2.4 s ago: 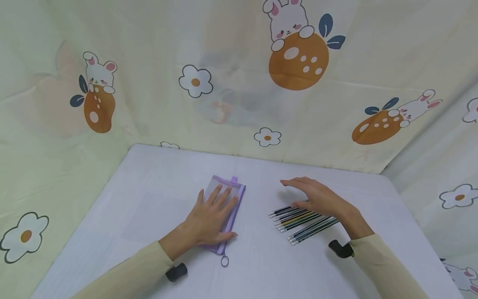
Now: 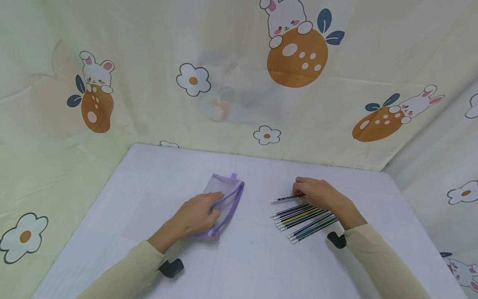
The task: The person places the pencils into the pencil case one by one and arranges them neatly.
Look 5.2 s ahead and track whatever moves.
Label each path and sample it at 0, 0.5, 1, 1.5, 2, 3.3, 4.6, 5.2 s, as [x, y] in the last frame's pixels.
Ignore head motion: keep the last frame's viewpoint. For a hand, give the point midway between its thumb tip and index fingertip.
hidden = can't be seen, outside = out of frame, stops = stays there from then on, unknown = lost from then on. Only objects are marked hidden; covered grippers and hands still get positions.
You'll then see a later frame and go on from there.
black pencil with white eraser: [292, 198] [286, 192] [278, 190] [275, 187] [273, 187] [244, 188] [224, 197] [221, 198]
left hand: [229, 200] [220, 196] [219, 191] [222, 190] [223, 190] [223, 189] stops
right hand: [303, 197] [298, 192] [288, 189] [284, 186] [284, 185] [262, 178] [242, 185] [240, 183]

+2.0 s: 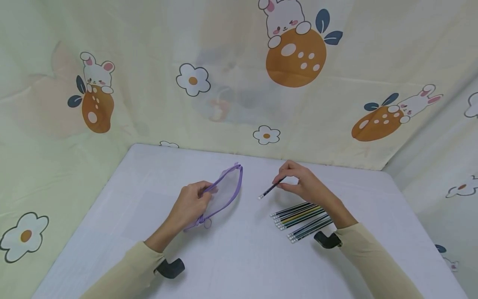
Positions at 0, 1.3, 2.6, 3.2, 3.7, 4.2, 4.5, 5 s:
black pencil with white eraser: [273, 187] [244, 187] [224, 197] [221, 197] hidden hidden hidden hidden
right hand: [283, 185] [261, 178] [242, 184] [240, 183] [238, 181] [261, 188] [271, 190] [289, 192]

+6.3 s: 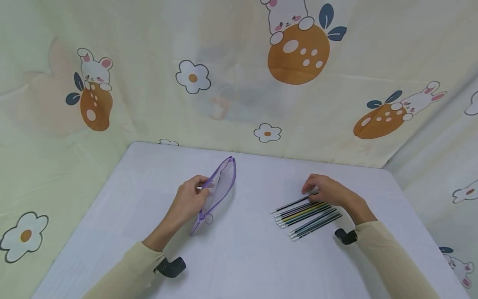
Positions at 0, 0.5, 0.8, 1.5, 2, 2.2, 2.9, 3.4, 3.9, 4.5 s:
black pencil with white eraser: [295, 203] [295, 203] [296, 204] [293, 202] [296, 203] [295, 200] [286, 187] [281, 185] [270, 185] [249, 186]
right hand: [311, 195] [312, 196] [313, 197] [311, 197] [313, 195] [311, 193] [301, 184] [294, 180] [285, 177] [269, 171]

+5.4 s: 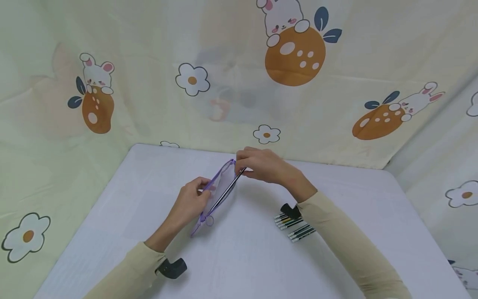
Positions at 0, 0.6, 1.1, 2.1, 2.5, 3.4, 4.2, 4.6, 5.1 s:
black pencil with white eraser: [226, 193] [221, 190] [219, 195] [216, 187] stops
right hand: [248, 175] [240, 177] [238, 182] [262, 175] [274, 182] [303, 191] [311, 196] [315, 197] [317, 197]

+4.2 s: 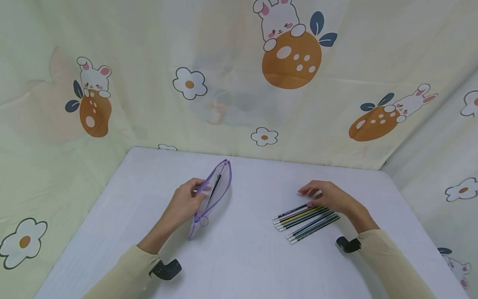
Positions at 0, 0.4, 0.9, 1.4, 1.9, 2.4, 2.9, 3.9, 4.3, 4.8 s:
dark blue striped pencil: [296, 209] [295, 205] [293, 204] [294, 207] [294, 205] [295, 204] [293, 201] [293, 200] [291, 197] [283, 194]
right hand: [309, 198] [313, 199] [315, 198] [315, 201] [314, 200] [314, 199] [313, 198] [312, 195] [307, 192] [300, 188]

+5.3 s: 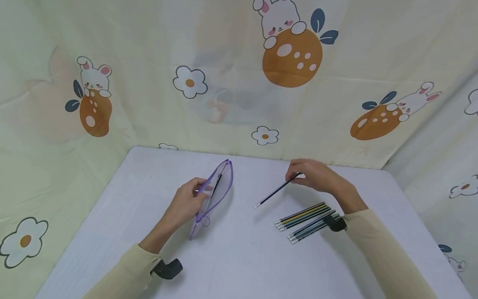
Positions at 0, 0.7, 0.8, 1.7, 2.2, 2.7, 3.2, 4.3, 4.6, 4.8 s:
dark blue striped pencil: [279, 189] [269, 186] [267, 185] [250, 182] [239, 181] [228, 189] [223, 192] [220, 194] [218, 192] hidden
right hand: [296, 183] [286, 179] [285, 177] [269, 172] [262, 169] [250, 173] [241, 178] [236, 179] [235, 178] [239, 174]

